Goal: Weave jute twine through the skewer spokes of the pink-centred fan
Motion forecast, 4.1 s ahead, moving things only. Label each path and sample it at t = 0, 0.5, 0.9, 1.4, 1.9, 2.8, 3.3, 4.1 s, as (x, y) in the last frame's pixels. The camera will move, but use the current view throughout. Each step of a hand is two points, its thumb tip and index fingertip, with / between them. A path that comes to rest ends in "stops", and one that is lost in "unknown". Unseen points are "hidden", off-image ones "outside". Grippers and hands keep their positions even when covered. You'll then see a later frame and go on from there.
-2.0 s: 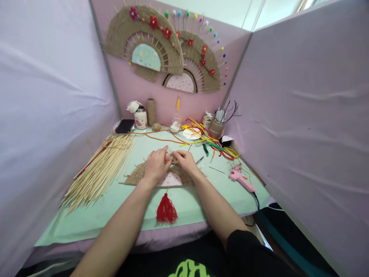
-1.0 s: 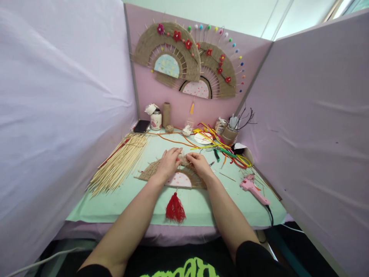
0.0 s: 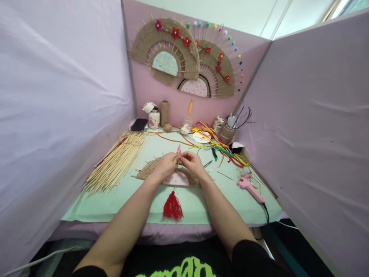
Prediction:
left hand: (180, 155)/(181, 160) (180, 155)/(179, 161) (181, 157)/(179, 163) (179, 156)/(178, 160) (186, 161)/(181, 156) (176, 159)/(179, 148) (177, 161)/(180, 148) (179, 153)/(176, 148)
right hand: (181, 157)/(179, 158) (181, 158)/(181, 161) (186, 156)/(186, 157) (181, 157)/(179, 156) (191, 153)/(190, 153) (189, 154)/(190, 154) (184, 158)/(180, 155) (187, 158)/(183, 152)

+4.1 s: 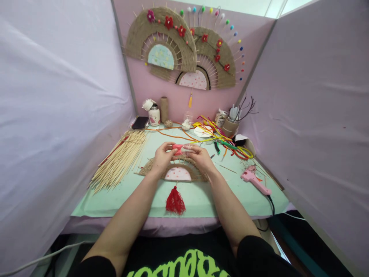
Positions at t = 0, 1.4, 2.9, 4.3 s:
small clear bag with pink-red contents: (180, 149) (180, 152) (172, 146) (177, 149)
left hand: (178, 149)/(176, 144) (178, 150)/(181, 149) (170, 142)/(170, 143) (176, 146)/(176, 145)
right hand: (186, 153)/(183, 147) (185, 151)/(183, 147) (204, 159)/(201, 157) (190, 146)/(187, 144)

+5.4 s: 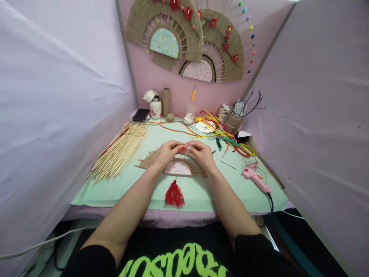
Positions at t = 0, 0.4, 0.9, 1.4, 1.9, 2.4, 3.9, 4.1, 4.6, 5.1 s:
small clear bag with pink-red contents: (184, 148) (184, 149) (184, 149) (184, 148) (179, 145) (171, 148) hidden hidden hidden (169, 148)
left hand: (184, 146)/(185, 145) (183, 147)/(184, 147) (183, 147)/(185, 147) (183, 147)/(185, 147) (176, 141)/(178, 141) (169, 142)/(170, 137) (184, 144)/(182, 144) (185, 146)/(182, 144) (178, 142)/(177, 140) (161, 131)/(161, 134)
right hand: (188, 147)/(186, 146) (187, 148)/(186, 147) (187, 149)/(185, 148) (186, 149)/(185, 150) (191, 144)/(192, 146) (190, 147)/(188, 143) (185, 149)/(182, 147) (185, 149)/(182, 147) (193, 144)/(193, 146) (174, 141)/(173, 142)

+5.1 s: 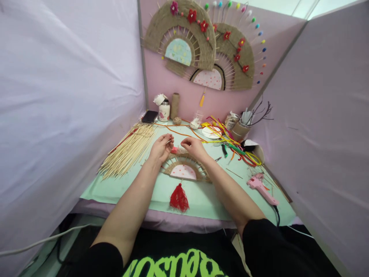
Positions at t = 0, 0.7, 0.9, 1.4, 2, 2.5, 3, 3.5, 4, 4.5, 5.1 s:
left hand: (171, 134)/(170, 136) (167, 141)/(166, 135) (166, 140)/(166, 135) (167, 140)/(167, 136) (166, 132)/(177, 132) (158, 131)/(176, 132) (155, 134)/(174, 130) (162, 137)/(176, 134) (158, 135)/(176, 133) stops
right hand: (182, 144)/(181, 145) (176, 149)/(174, 149) (177, 150)/(174, 150) (180, 147)/(176, 141) (172, 159)/(172, 144) (167, 168)/(166, 148) (169, 168)/(170, 147) stops

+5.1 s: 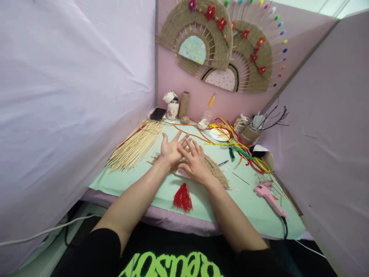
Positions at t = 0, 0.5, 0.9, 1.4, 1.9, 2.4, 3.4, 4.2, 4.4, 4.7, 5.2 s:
pink hot glue gun: (269, 198) (269, 198) (269, 198) (269, 198) (269, 198) (269, 198) (270, 190) (276, 178) (271, 177) (273, 175) (256, 172)
thin dark twig: hidden hidden hidden hidden hidden hidden hidden (207, 154) (214, 151) (226, 147) (227, 153)
left hand: (166, 133)/(184, 131) (168, 133)/(186, 133) (169, 133)/(188, 133) (168, 132)/(185, 132) (172, 135)/(188, 135) (165, 132)/(180, 131) (211, 148)/(208, 148) (197, 152)/(198, 152) (203, 152)/(203, 150) (220, 159)/(213, 157) (218, 167)/(211, 164)
right hand: (176, 164)/(177, 147) (178, 163)/(179, 146) (176, 164)/(178, 146) (178, 163)/(179, 146) (186, 155)/(186, 142) (220, 144)/(219, 140) (262, 191)/(268, 195) (271, 182)/(262, 180) (266, 181)/(257, 179) (267, 184)/(254, 178) (252, 180)/(241, 175)

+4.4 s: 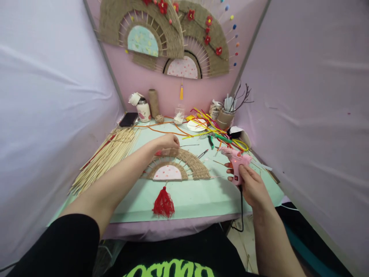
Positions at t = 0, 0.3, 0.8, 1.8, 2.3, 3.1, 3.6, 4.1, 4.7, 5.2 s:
pink hot glue gun: (237, 162) (236, 161) (219, 162) (219, 162) (217, 163) (213, 166) (223, 164) (244, 169) (244, 171) (243, 174)
thin dark twig: (190, 145) (195, 140) (196, 147) (197, 147) (195, 147) (193, 145) (190, 143) (190, 142) (190, 150) (182, 150)
left hand: (179, 149)/(179, 148) (191, 154)/(184, 154) (191, 164)/(183, 162) (192, 164)/(183, 162) (192, 162)/(183, 161) (190, 160)/(181, 160) (188, 158)/(180, 158) (187, 157)/(181, 157) (185, 159)/(180, 160) (172, 149)/(170, 148)
right hand: (238, 165)/(231, 164) (237, 169)/(227, 165) (222, 169)/(214, 166) (222, 171)/(214, 169) (221, 172)/(214, 169) (217, 175)/(210, 170) (225, 171)/(222, 166) (240, 171)/(249, 167) (197, 141)/(198, 144) (199, 151)/(198, 155)

